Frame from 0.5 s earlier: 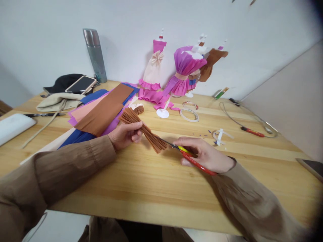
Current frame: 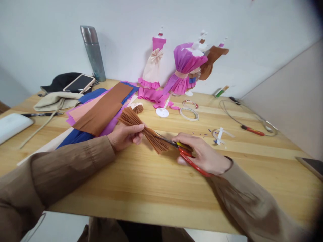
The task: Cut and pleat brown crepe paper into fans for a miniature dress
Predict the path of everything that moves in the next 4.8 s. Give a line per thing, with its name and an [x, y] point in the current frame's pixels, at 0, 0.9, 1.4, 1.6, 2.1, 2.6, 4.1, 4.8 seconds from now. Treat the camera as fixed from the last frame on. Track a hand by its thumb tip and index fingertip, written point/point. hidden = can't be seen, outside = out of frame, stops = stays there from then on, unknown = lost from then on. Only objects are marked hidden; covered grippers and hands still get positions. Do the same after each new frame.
right hand: [174, 159]/[170, 144] [168, 158]/[166, 145] [168, 157]/[167, 145] [167, 158]/[166, 145] [167, 157]/[165, 144] stops

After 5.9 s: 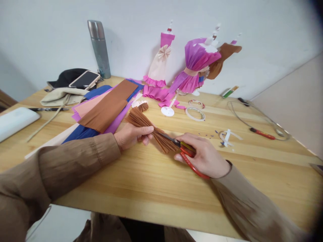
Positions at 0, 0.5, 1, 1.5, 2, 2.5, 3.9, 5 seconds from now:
pleated brown crepe paper: [152, 130] [152, 130] [152, 130] [152, 130] [152, 130] [152, 130] [154, 133] [149, 122]
left hand: [156, 128]/[153, 132] [156, 131]/[155, 132] [156, 133]/[156, 133] [156, 132]/[155, 132] [157, 133]/[154, 132] [155, 129]/[154, 130] [155, 130]/[155, 131] [155, 126]/[158, 124]
right hand: [171, 154]/[172, 144] [171, 153]/[171, 141] [170, 152]/[170, 143] [171, 151]/[171, 145] [169, 152]/[169, 145] [181, 144]/[179, 132] [213, 127]/[211, 128] [154, 136]/[151, 136]

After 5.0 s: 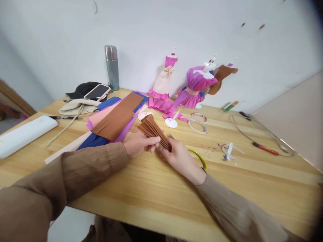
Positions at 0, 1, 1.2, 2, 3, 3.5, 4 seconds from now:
pleated brown crepe paper: [155, 133] [162, 129] [162, 127] [167, 130] [175, 142] [176, 141] [175, 139]
left hand: [162, 138]/[163, 135] [166, 122]/[167, 124] [167, 123]/[167, 124] [180, 127]/[176, 126] [186, 143]/[181, 144] [189, 145]/[179, 148] [181, 135]/[175, 146]
right hand: [159, 147]/[156, 146] [173, 129]/[158, 140] [168, 132]/[157, 142] [174, 133]/[173, 141] [175, 134]/[176, 136] [176, 131]/[179, 133] [175, 132]/[177, 136]

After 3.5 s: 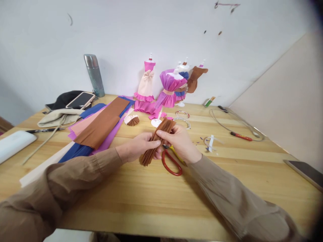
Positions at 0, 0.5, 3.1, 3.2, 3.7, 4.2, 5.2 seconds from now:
pleated brown crepe paper: [157, 141] [157, 139] [158, 134] [158, 134] [158, 136] [157, 133] [159, 136]
left hand: [167, 143]/[161, 148] [162, 134]/[158, 146] unknown
right hand: [156, 131]/[160, 132] [154, 132]/[159, 135] [157, 140]/[156, 129] [156, 140]/[155, 128] [160, 135]/[159, 132] [157, 136]/[159, 136] [160, 140]/[169, 136]

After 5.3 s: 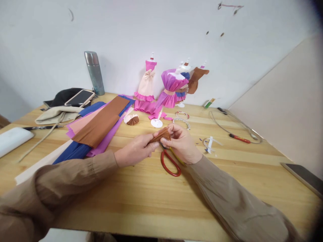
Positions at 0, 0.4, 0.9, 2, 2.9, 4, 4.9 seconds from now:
pleated brown crepe paper: [159, 136] [154, 129] [150, 124] [152, 126] [152, 126] hidden [142, 110]
red and yellow scissors: [171, 159] [169, 155] [171, 147] [173, 147] [172, 147] [153, 161] [157, 166]
small brown paper scrap: hidden hidden hidden [148, 144] [148, 144] [148, 144] [140, 143]
left hand: [158, 143]/[154, 151] [151, 135]/[156, 138] [149, 129]/[149, 135] [148, 130]/[147, 135] [148, 131]/[146, 136] unknown
right hand: [159, 140]/[169, 136] [164, 154]/[163, 144] [168, 147]/[165, 143] [164, 149]/[166, 144] [159, 148]/[165, 144] [157, 168]/[148, 154] [142, 141]/[144, 145]

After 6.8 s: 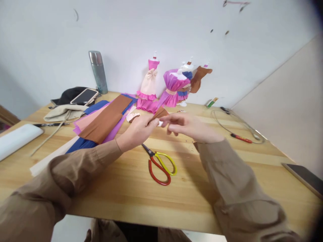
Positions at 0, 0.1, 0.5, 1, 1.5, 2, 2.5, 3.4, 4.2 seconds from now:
pleated brown crepe paper: [158, 114] [161, 114] [154, 129] [162, 129] [161, 123] [160, 127] [158, 132] [158, 134] [155, 139]
left hand: [158, 119]/[159, 126] [164, 119]/[163, 126] [164, 120]/[163, 135] unknown
right hand: [167, 126]/[161, 123] [159, 122]/[154, 116] [161, 125]/[158, 124] [162, 117]/[164, 118] [163, 120]/[164, 115] [161, 120]/[159, 115] [157, 123]/[158, 120] [163, 120]/[161, 114] [165, 136]/[157, 133]

